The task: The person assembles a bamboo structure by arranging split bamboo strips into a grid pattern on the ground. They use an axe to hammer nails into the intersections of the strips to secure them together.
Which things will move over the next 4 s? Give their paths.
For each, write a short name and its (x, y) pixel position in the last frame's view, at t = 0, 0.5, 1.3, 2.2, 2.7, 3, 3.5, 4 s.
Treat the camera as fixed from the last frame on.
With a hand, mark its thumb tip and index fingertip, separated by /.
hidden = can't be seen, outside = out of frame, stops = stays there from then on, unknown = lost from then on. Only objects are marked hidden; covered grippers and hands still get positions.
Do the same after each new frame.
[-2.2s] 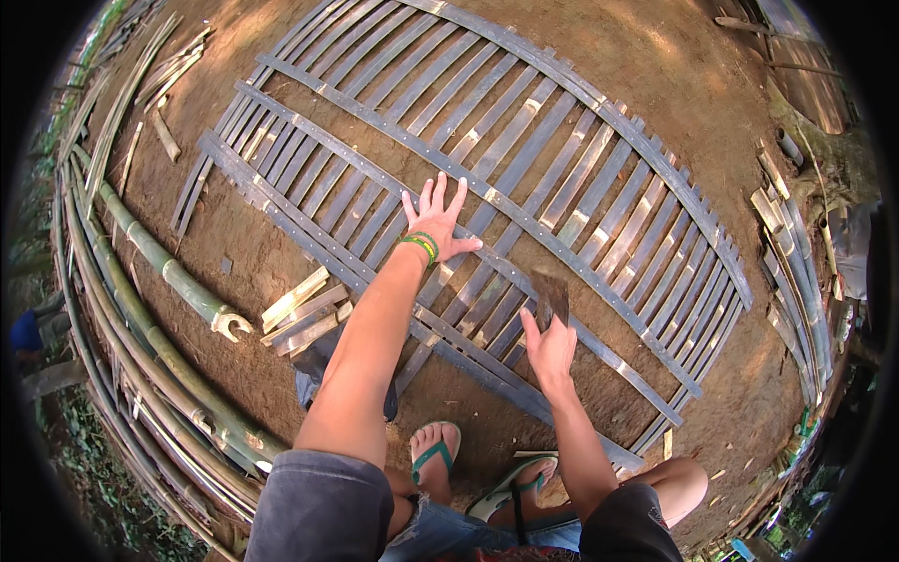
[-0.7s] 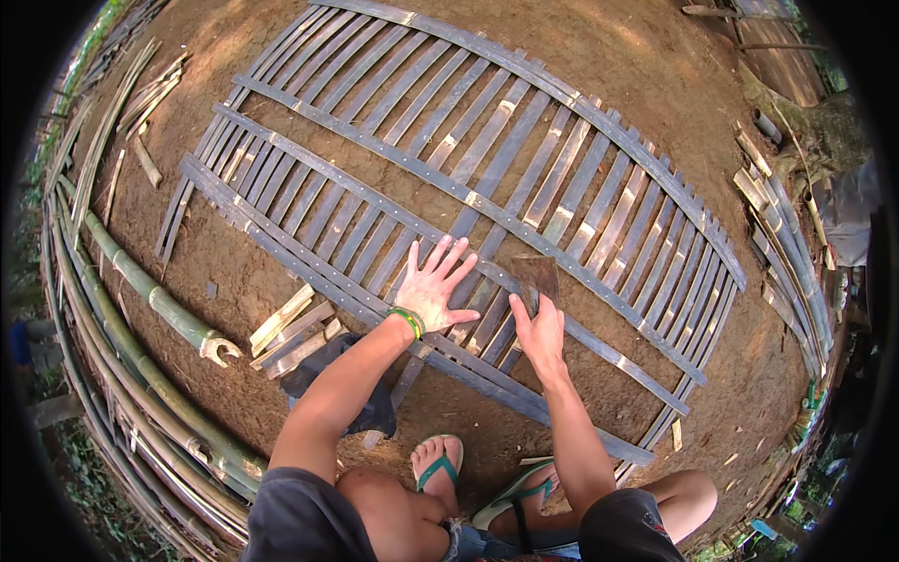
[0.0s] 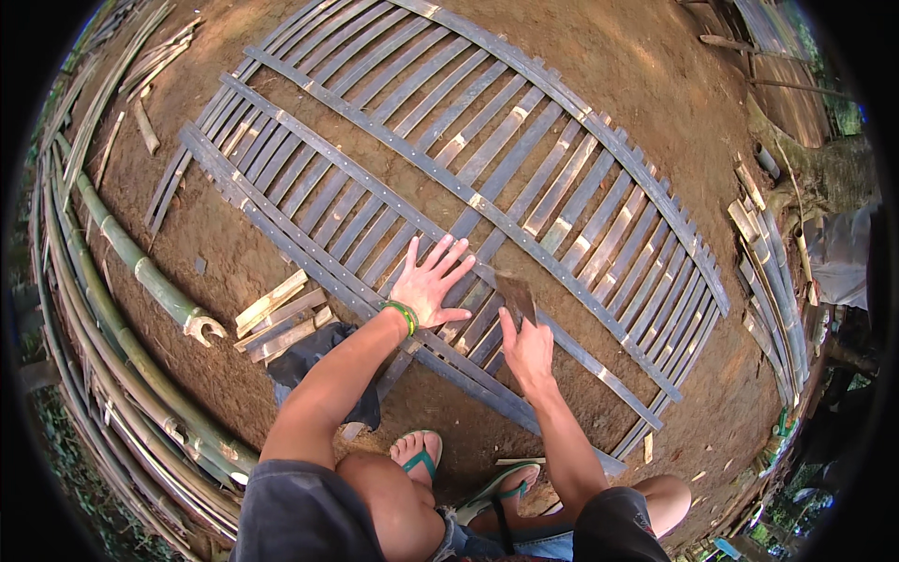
axe with wooden handle: (521, 309) (531, 311) (526, 323) (529, 308) (570, 378) (579, 386) stops
right hand: (500, 313)/(516, 295) (506, 308)/(520, 289) (501, 314)/(516, 301) (501, 301)/(514, 289) (567, 388)/(580, 367) (532, 339)/(531, 311) (494, 263)/(493, 268) (467, 267)/(493, 270)

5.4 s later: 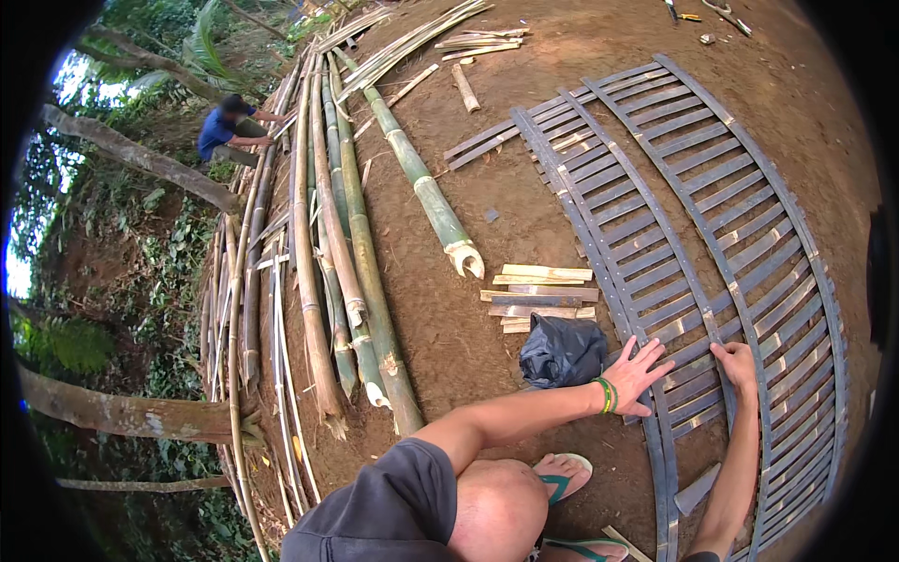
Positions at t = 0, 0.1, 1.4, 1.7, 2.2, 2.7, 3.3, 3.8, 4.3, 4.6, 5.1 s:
black plastic bag: (563, 351) (563, 351) (563, 351) (563, 351) (563, 351) (563, 351) (585, 353) (578, 350) (558, 359) (578, 350) (588, 364)
left hand: (643, 415)/(670, 360) (641, 416)/(670, 361) (626, 405)/(618, 388) (627, 409)/(619, 388) (626, 420)/(621, 394) (626, 414)/(627, 406) (547, 374)/(543, 348) (558, 374)/(564, 353) (523, 382)/(513, 379) (567, 385)/(566, 360) (548, 333)/(537, 317)
right hand: (714, 348)/(720, 355) (713, 348)/(719, 354) (655, 469)/(670, 451) (676, 421)/(691, 395) (670, 403)/(692, 381) (659, 406)/(671, 388) (612, 370)/(621, 362) (610, 335)/(610, 323) (580, 354)/(582, 352) (586, 352)/(586, 346) (701, 374)/(702, 366)

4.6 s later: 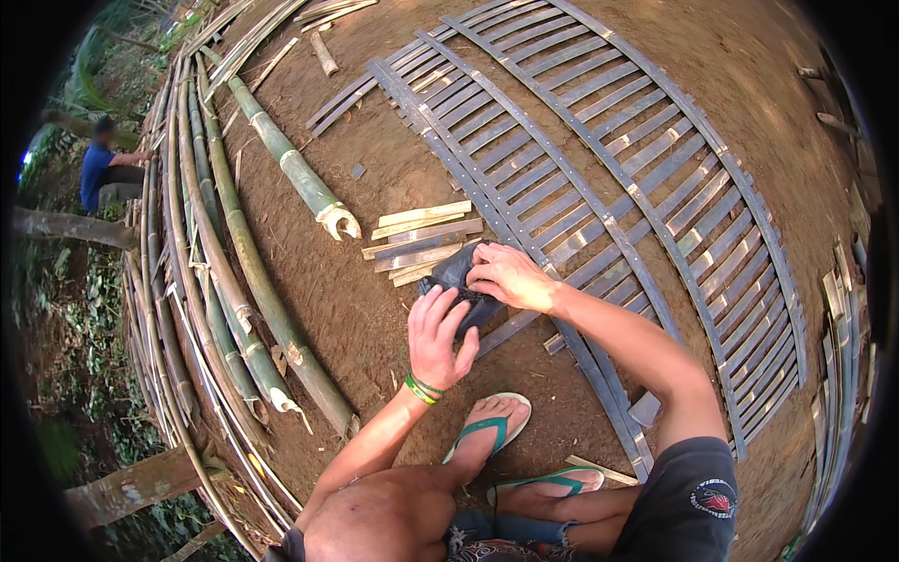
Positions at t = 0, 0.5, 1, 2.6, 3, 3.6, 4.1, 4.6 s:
black plastic bag: (461, 285) (477, 299) stops
small nail: hidden (618, 275) (586, 303) (552, 304) (558, 301) stops
left hand: (467, 325)/(456, 299) (431, 277)/(414, 262) (556, 308)/(567, 281) (557, 308)/(560, 301) (563, 304)/(563, 301) (559, 300)/(560, 295) stops
right hand: (479, 286)/(478, 280) (614, 281)/(613, 273) (590, 309)/(591, 301) (568, 311)/(572, 300) (644, 381)/(648, 362) (590, 325)/(582, 307) (579, 308)/(570, 293) (577, 308)/(570, 291)

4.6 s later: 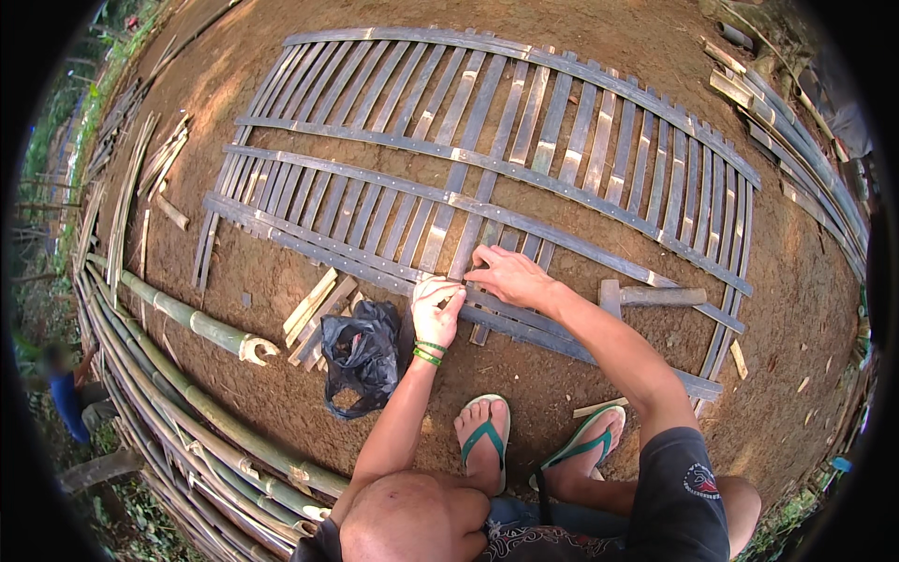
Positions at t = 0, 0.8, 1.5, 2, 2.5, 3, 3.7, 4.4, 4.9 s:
axe with wooden handle: (636, 296) (636, 296) (636, 296) (636, 296) (636, 296) (636, 296) (636, 296) (631, 289) (526, 284)
small nail: (464, 288) (468, 289) hidden hidden hidden (448, 307) (464, 289) (467, 287) (472, 289)
left hand: (462, 293)/(462, 287) (464, 291)/(461, 290) (449, 325)/(450, 317) (450, 344)/(446, 340) (439, 335)/(436, 331) (447, 314)/(442, 309) (465, 295)/(462, 292) (466, 295)/(467, 291) (469, 298)/(470, 291)
right hand: (485, 288)/(469, 278) (568, 353)/(565, 338) (466, 340)/(479, 341) (472, 344)/(498, 295) (471, 340)/(494, 289) (471, 338)/(495, 291) (648, 303)/(650, 275) (635, 308)/(640, 289) (539, 317)/(550, 295)

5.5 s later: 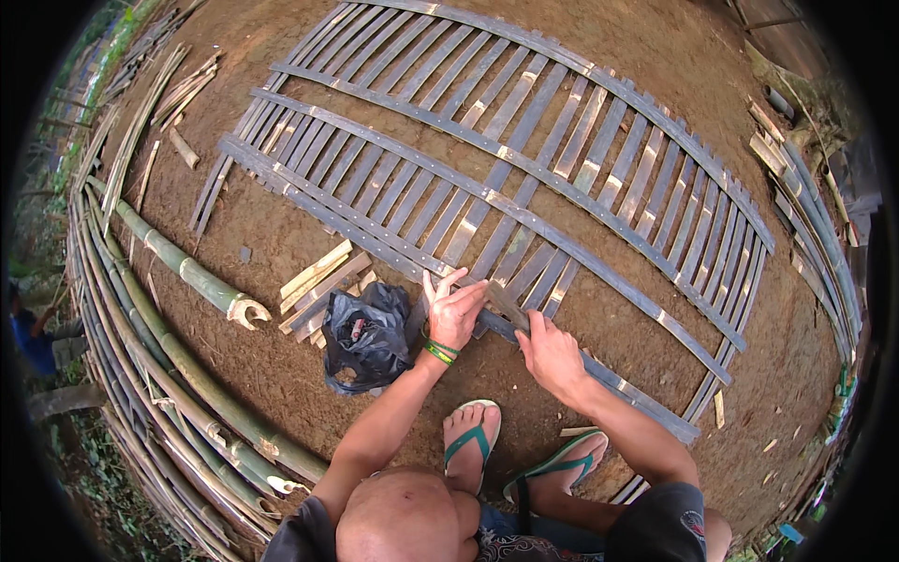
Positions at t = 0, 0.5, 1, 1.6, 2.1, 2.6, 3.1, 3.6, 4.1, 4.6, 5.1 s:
axe with wooden handle: (515, 315) (528, 302) (535, 317) (520, 312) (528, 291) (531, 299) (541, 296) (529, 325) (525, 320) (539, 337) (533, 329)
left hand: (484, 301)/(486, 294) (485, 300)/(487, 290) (467, 271)/(451, 235) stops
right hand: (519, 335)/(533, 312) (524, 334)/(540, 316) (524, 337)/(534, 307) (526, 331)/(540, 308) (525, 326)/(539, 306) (517, 326)/(531, 302) (522, 329)/(536, 309) (508, 346)/(518, 342) (508, 324)/(507, 330) (513, 343)/(529, 318) (515, 338)/(532, 318)

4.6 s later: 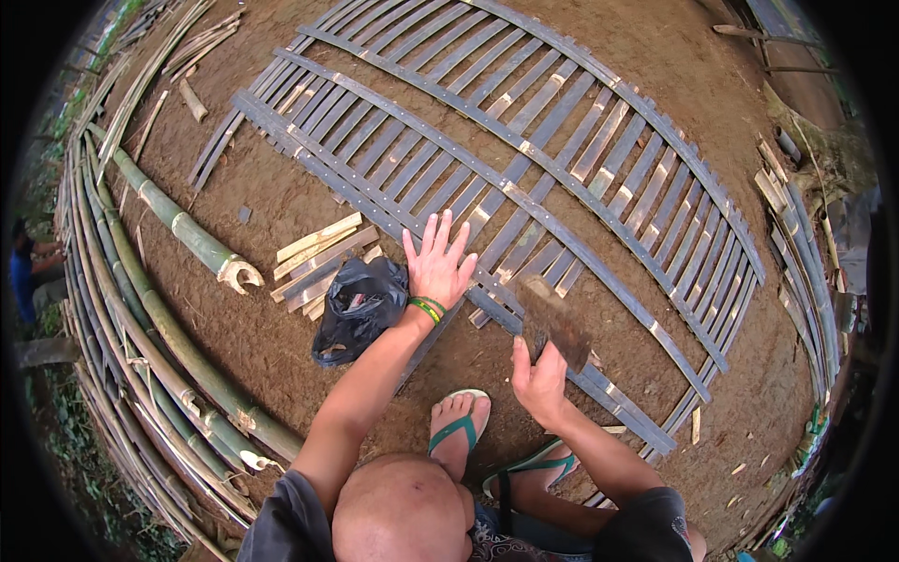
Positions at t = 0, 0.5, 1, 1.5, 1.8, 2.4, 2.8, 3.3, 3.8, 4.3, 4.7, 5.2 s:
axe with wooden handle: (542, 330) (535, 323) (518, 307) (537, 329) (514, 319) (535, 319) (522, 305) (545, 297) (552, 326) (512, 313) (520, 306) (568, 289)
right hand: (516, 334)/(534, 311) (516, 330)/(535, 312) (512, 328)/(528, 309) (517, 351)/(534, 330) (506, 349)/(522, 333) (523, 344)/(536, 321) (512, 331)/(528, 310) (524, 317)/(541, 300) (524, 333)/(538, 320) (503, 321)/(499, 325) (508, 310)/(501, 316) (533, 308)/(546, 295)

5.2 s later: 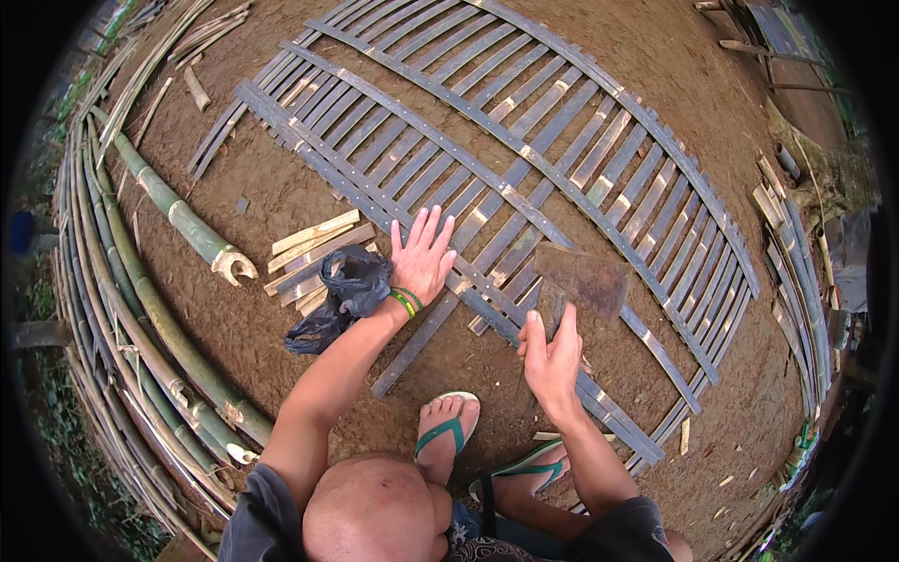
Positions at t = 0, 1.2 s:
axe with wooden handle: (565, 295) (518, 304)
right hand: (529, 312)/(543, 300) (502, 318)/(520, 304)

